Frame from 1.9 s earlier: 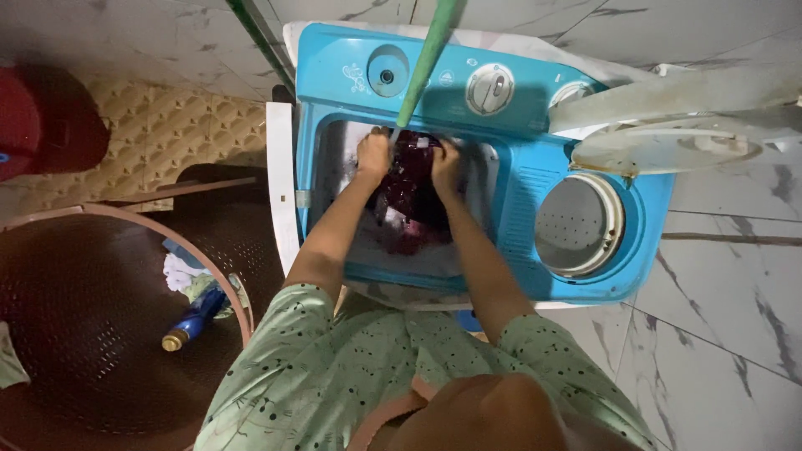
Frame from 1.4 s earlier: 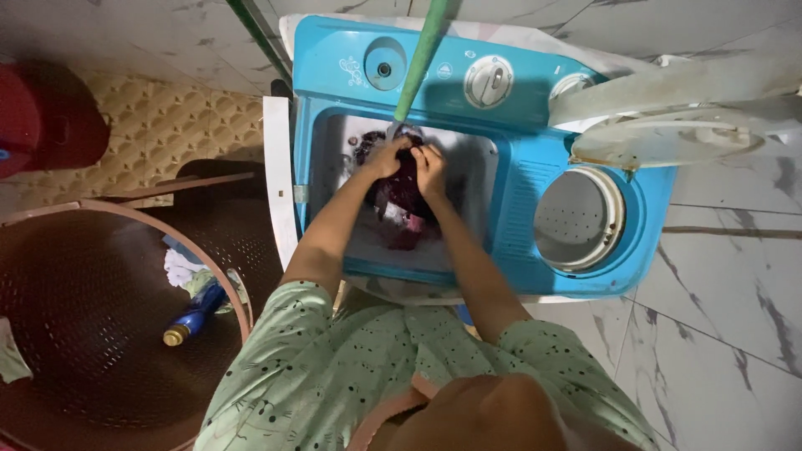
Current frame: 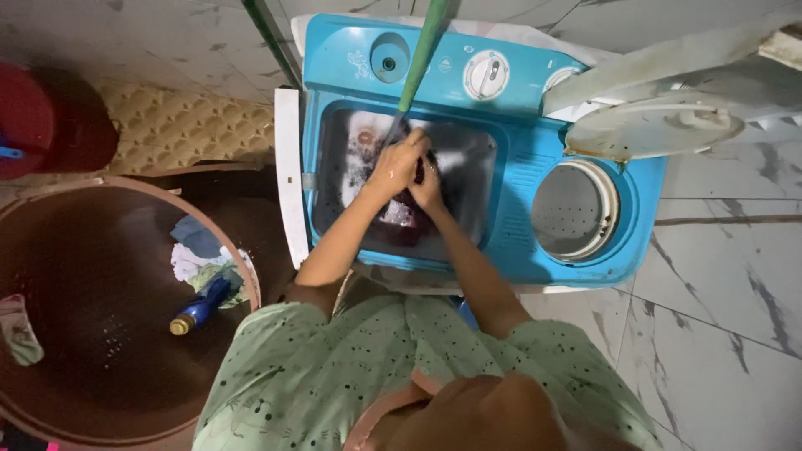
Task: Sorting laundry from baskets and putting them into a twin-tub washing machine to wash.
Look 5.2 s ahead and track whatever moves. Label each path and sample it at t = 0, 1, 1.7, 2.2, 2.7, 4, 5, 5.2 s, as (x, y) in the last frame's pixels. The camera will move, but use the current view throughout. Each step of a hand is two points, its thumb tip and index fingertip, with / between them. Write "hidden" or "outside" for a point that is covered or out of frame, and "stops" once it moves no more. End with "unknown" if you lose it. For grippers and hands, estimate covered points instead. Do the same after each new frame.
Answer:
maroon printed shirt: (415, 175) (433, 137) (386, 161) (396, 167) (444, 186) (394, 159) (372, 140) (378, 149)
left hand: (409, 157)/(420, 144) (396, 97)/(382, 100) (366, 124)/(365, 124) (402, 143)/(393, 145) (373, 129)/(396, 130) (369, 133)/(395, 129) (375, 142)/(391, 143) (377, 151)/(390, 161)
right hand: (404, 175)/(421, 150) (494, 107)/(502, 112) (385, 146)/(391, 129) (391, 145)/(385, 141) (512, 185)/(482, 157) (403, 162)/(406, 146) (400, 196)/(404, 186) (402, 213)/(392, 214)

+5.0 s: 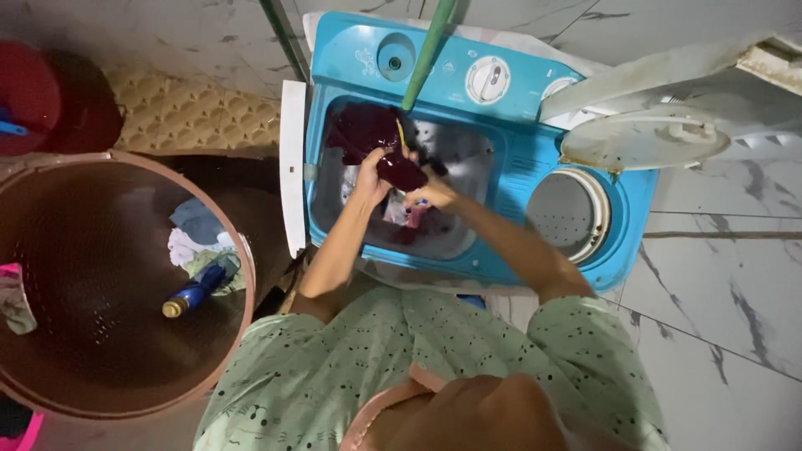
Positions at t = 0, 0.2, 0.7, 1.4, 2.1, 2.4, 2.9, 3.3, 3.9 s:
maroon printed shirt: (380, 144) (386, 152) (413, 163) (420, 139) (425, 145) (420, 145) (429, 153) (413, 157) (399, 139)
left hand: (383, 145)/(398, 147) (385, 154)/(397, 164) (372, 149)/(418, 138) (437, 152)/(429, 144) (416, 142)/(428, 162) (435, 157)/(434, 162) (428, 122)/(465, 140) (396, 112)/(434, 123) (411, 115)/(399, 101)
right hand: (405, 200)/(410, 190) (407, 215)/(397, 216) (437, 156)/(422, 147) (397, 122)/(403, 109) (424, 100)/(415, 103) (394, 119)/(402, 85) (445, 71)/(409, 81) (457, 59)/(444, 86) (391, 114)/(401, 66)

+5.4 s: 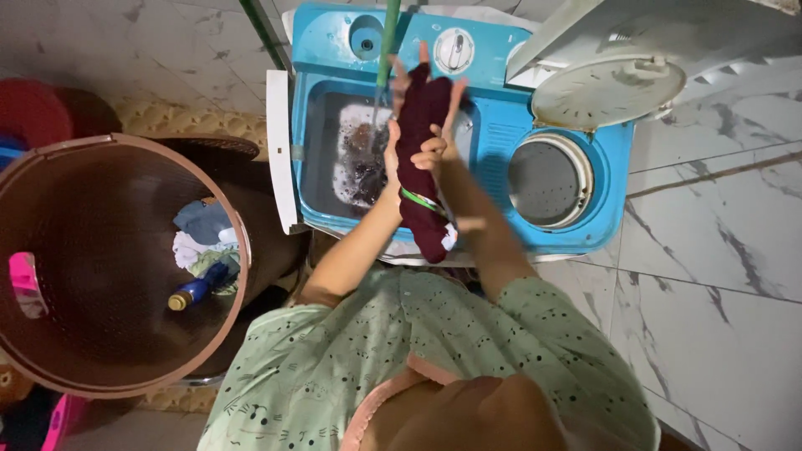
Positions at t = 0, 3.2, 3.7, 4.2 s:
maroon printed shirt: (422, 157) (604, 157) (557, 166) (557, 166)
left hand: (387, 118)/(428, 125) (580, 103)/(571, 91) (462, 120)/(463, 115) (382, 130)/(379, 117)

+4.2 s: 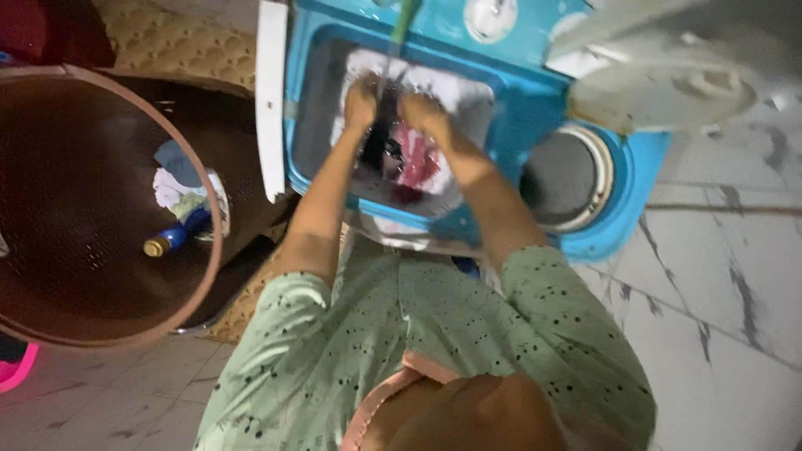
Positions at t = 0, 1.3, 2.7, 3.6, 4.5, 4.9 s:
small pink garment: (416, 157) (398, 110) (378, 113) (391, 119) (374, 115) (397, 120)
left hand: (371, 86)/(369, 70) (396, 109)/(397, 86) (365, 98)/(363, 90) (364, 92)/(346, 75) (368, 101)/(368, 95) (390, 90)/(387, 77)
right hand: (399, 113)/(402, 114) (423, 112)/(418, 93) (393, 107)/(398, 93) (425, 116)/(429, 118) (391, 96)/(385, 87) (422, 128)/(418, 100)

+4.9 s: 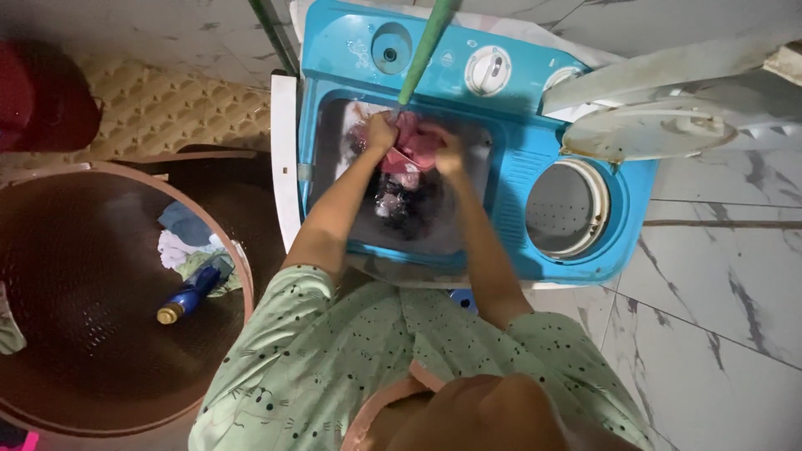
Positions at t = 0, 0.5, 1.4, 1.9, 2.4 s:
left hand: (393, 119)/(390, 107) (358, 105)/(354, 103) (374, 108)/(373, 102) (378, 100)/(378, 104) (391, 120)/(393, 114)
right hand: (427, 152)/(423, 127) (411, 145)/(428, 110) (421, 118)/(420, 109) (422, 111)/(414, 114) (394, 133)/(397, 114)

